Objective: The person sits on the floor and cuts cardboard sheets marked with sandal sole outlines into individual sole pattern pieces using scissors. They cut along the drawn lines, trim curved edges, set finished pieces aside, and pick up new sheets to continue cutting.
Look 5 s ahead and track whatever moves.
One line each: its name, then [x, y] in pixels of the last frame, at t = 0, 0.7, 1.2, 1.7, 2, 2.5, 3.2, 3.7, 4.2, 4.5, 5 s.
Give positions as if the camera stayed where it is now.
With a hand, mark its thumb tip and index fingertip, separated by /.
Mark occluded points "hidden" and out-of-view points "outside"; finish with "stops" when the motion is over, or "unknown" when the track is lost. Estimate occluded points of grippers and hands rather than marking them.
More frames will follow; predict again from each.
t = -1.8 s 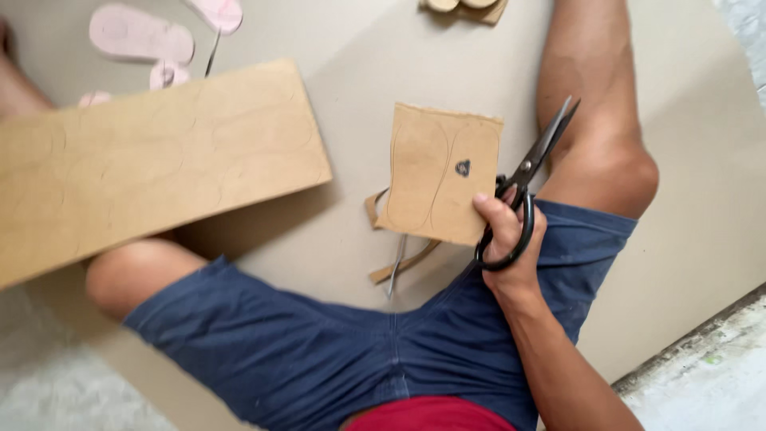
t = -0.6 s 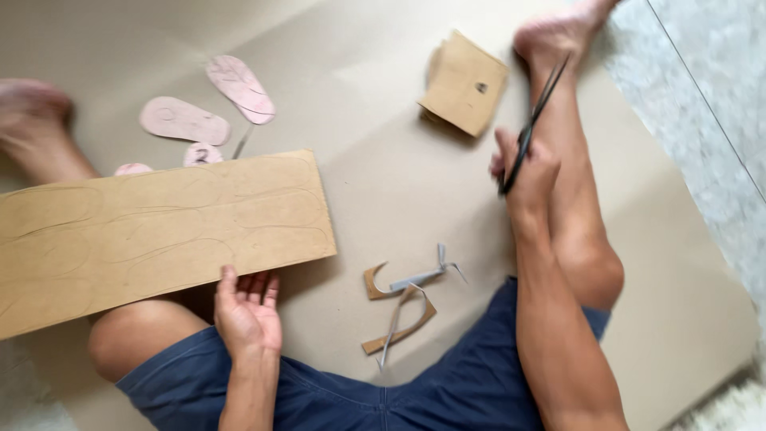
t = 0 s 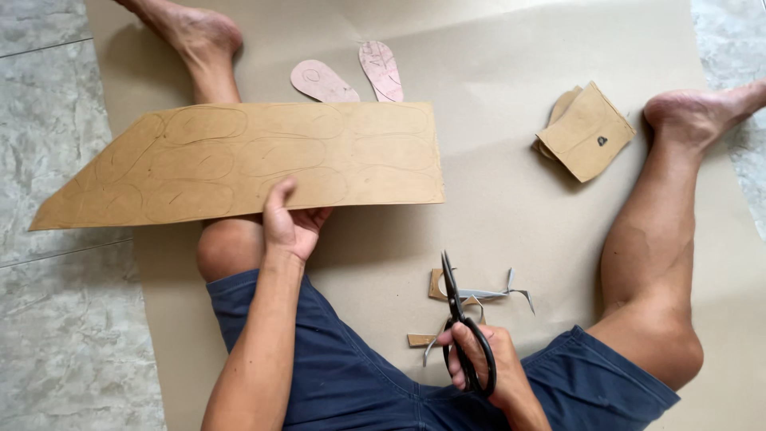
black scissors: [458, 318] [442, 298] [440, 314] [449, 301] [453, 308] [462, 306] [404, 234] [457, 247] [486, 317] [476, 341] [466, 346]
large cardboard sheet with sole outlines: [257, 163] [272, 198] [267, 204] [266, 227] [337, 236] [320, 249] [210, 249] [215, 231] stops
square cardboard piece with sole outlines: hidden hidden hidden hidden hidden hidden [399, 227] [399, 241] [393, 203] [400, 186] [412, 223]
left hand: [295, 170]/[310, 163] [369, 253]/[386, 245] [363, 267]/[380, 262] [368, 284]/[384, 278] [376, 301]/[395, 299] [384, 317]/[407, 314] [309, 267]/[321, 254] [390, 277]/[391, 262] [335, 232]/[342, 204] [356, 245]/[359, 204] [372, 278]/[374, 238]
right hand: [459, 323]/[443, 341] [438, 314]/[416, 280] [427, 327]/[423, 322] [462, 316]/[430, 326] [443, 310]/[436, 335] [447, 305]/[441, 323] [397, 233]/[397, 260] [440, 257]/[452, 259] [477, 322]/[465, 326] [480, 374]/[443, 344] [456, 375]/[439, 325]

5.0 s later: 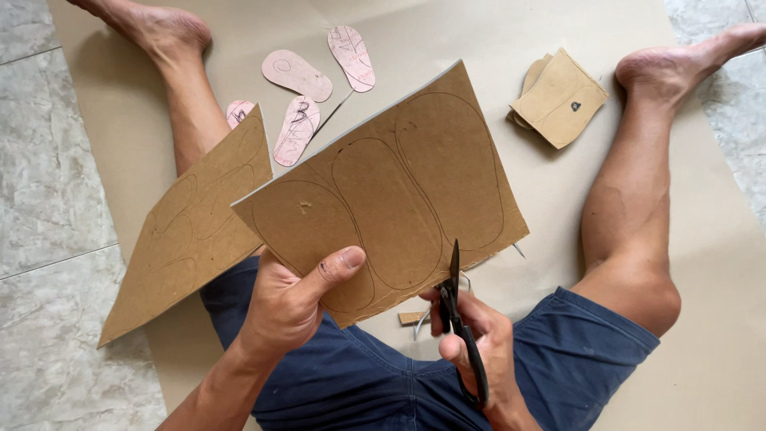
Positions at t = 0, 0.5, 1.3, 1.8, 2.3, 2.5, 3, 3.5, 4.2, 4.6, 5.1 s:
black scissors: [455, 317] [458, 323] [464, 323] [468, 333] [467, 324] [467, 326] [465, 325] [472, 300] [488, 237] [474, 224] [466, 305]
square cardboard piece with sole outlines: [385, 198] [396, 206] [404, 218] [400, 238] [415, 261] [416, 261] [415, 263] [425, 275] [352, 214] [331, 212] [331, 212]
cardboard sole pattern piece: hidden hidden hidden hidden hidden hidden hidden hidden [439, 211] [436, 210] [383, 175]
left hand: [354, 256]/[353, 218] [357, 261]/[359, 225] [360, 268]/[367, 240] [351, 267]/[357, 252] [366, 282]/[382, 261] [367, 284]/[383, 262] [371, 285]/[384, 264] [384, 291]/[399, 270] [338, 214]/[297, 179] [440, 221]/[431, 215] [410, 224]/[409, 218]
right hand: [444, 345]/[430, 302] [441, 355]/[442, 330] [448, 358]/[448, 329] [459, 362]/[450, 348] [447, 332]/[446, 318] [448, 333]/[447, 324] [452, 334]/[448, 335] [451, 308]/[449, 295] [461, 245]/[480, 248] [452, 228]/[464, 230] [465, 321]/[440, 305]

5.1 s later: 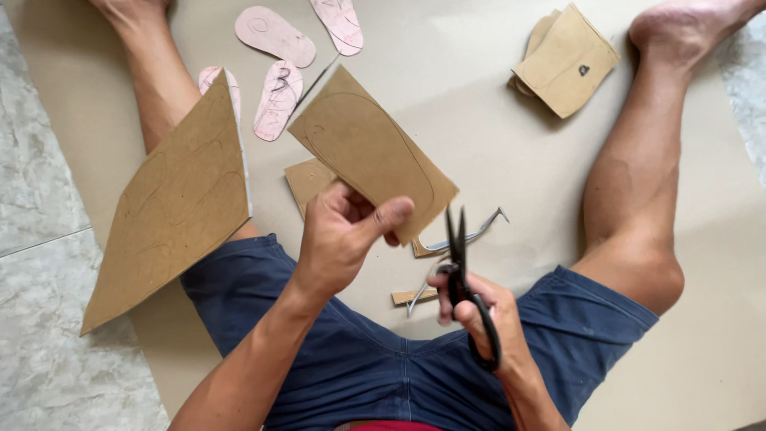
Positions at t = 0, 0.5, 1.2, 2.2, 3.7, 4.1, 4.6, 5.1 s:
black scissors: [461, 285] [455, 307] [451, 310] [465, 324] [467, 338] [471, 342] [465, 342] [459, 338]
cardboard sole pattern piece: [372, 152] [387, 185] [377, 187] [400, 244] [413, 296] [420, 316] [413, 330] [397, 342]
left hand: [403, 205]/[402, 197] [414, 246]/[419, 265] [410, 253]/[409, 279] [416, 277]/[422, 301] [399, 266]/[409, 278] [408, 279]/[419, 294] [411, 287]/[424, 300] [406, 295]/[425, 300]
right hand: [460, 302]/[434, 284] [451, 332]/[421, 287] [432, 344]/[434, 316] [437, 333]/[439, 326] [434, 343]/[440, 336] [436, 346]/[434, 319] [438, 352]/[431, 322] [434, 358]/[430, 336]

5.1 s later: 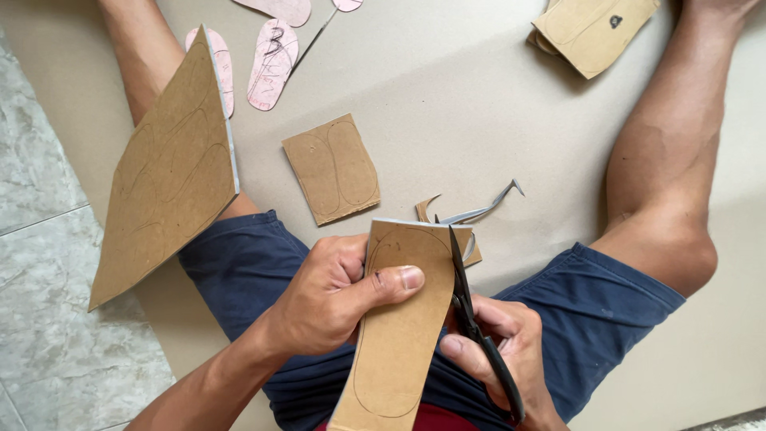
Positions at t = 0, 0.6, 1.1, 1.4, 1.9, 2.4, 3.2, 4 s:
cardboard sole pattern piece: [401, 326] [396, 337] [370, 278] [369, 267] [357, 285] [354, 282] [344, 242] [371, 225]
left hand: [411, 276]/[431, 281] [418, 292]/[429, 300] [393, 213]/[404, 229] [423, 262]/[435, 269] [413, 274]/[427, 276] [408, 279]/[419, 287] [395, 273]/[390, 273] [378, 246]/[381, 256]
right hand: [441, 337]/[436, 315] [442, 345]/[445, 324] [449, 334]/[449, 315] [446, 328]/[440, 298] [460, 349]/[444, 307] [465, 357]/[440, 309] [469, 373]/[437, 320] [466, 384]/[442, 334]

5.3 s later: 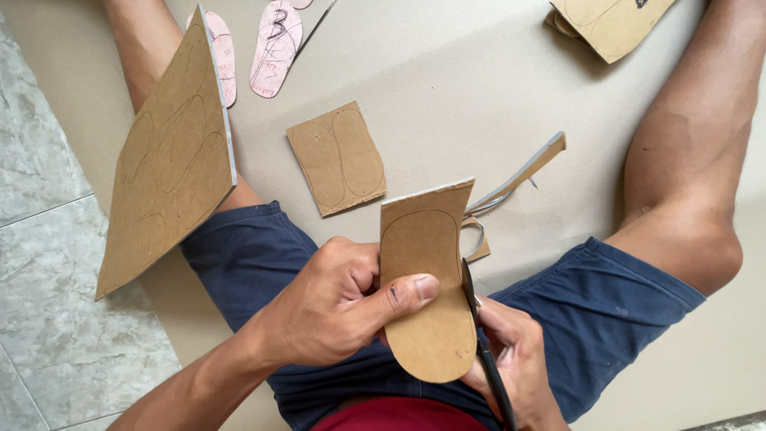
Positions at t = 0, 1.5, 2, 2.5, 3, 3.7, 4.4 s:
black scissors: [480, 338] [484, 341] [479, 339] [476, 338] [468, 331] [449, 332] [475, 309]
cardboard sole pattern piece: [425, 281] [438, 331] [426, 349] [402, 351] [371, 345] [323, 195] [385, 257]
left hand: [426, 286]/[420, 311] [438, 284]/[439, 301] [440, 297]/[449, 311] [435, 301]/[451, 316] [417, 291]/[405, 309] [347, 181]/[373, 188] [417, 248]/[436, 246]
right hand: [441, 349]/[444, 315] [444, 349]/[442, 311] [449, 352]/[443, 309] [448, 359]/[447, 318] [448, 365]/[445, 336] [449, 363]/[447, 345] [478, 346]/[442, 305]

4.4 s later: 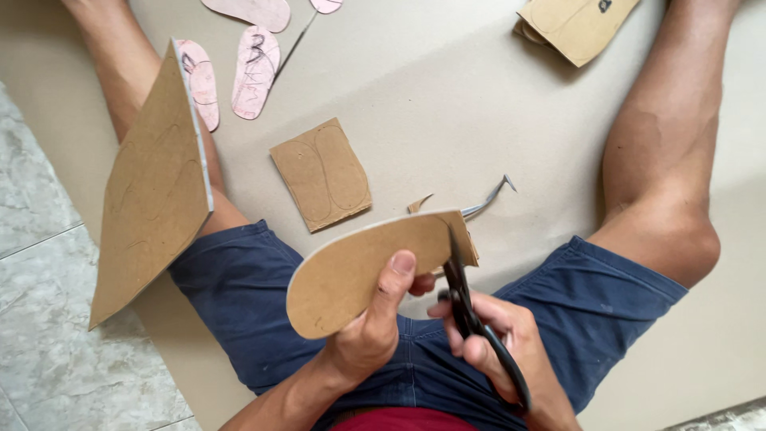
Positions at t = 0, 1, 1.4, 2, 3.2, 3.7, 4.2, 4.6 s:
black scissors: [467, 314] [478, 317] [476, 321] [472, 330] [462, 332] [461, 333] [463, 323] [515, 292]
cardboard sole pattern piece: [373, 268] [375, 293] [366, 292] [351, 268] [347, 254] [345, 250] [348, 247] [440, 274]
left hand: [403, 257]/[423, 254] [413, 274]/[431, 279] [410, 280]/[418, 290] [403, 278]/[405, 287] [396, 275]/[386, 285] [390, 275]/[374, 282] [390, 271]/[379, 275] [420, 254]/[417, 206]
right hand: [470, 351]/[436, 312] [472, 356]/[446, 302] [474, 367]/[444, 303] [477, 374]/[441, 319] [472, 381]/[431, 324] [472, 392]/[439, 341] [450, 382]/[455, 344] [461, 325]/[461, 295]

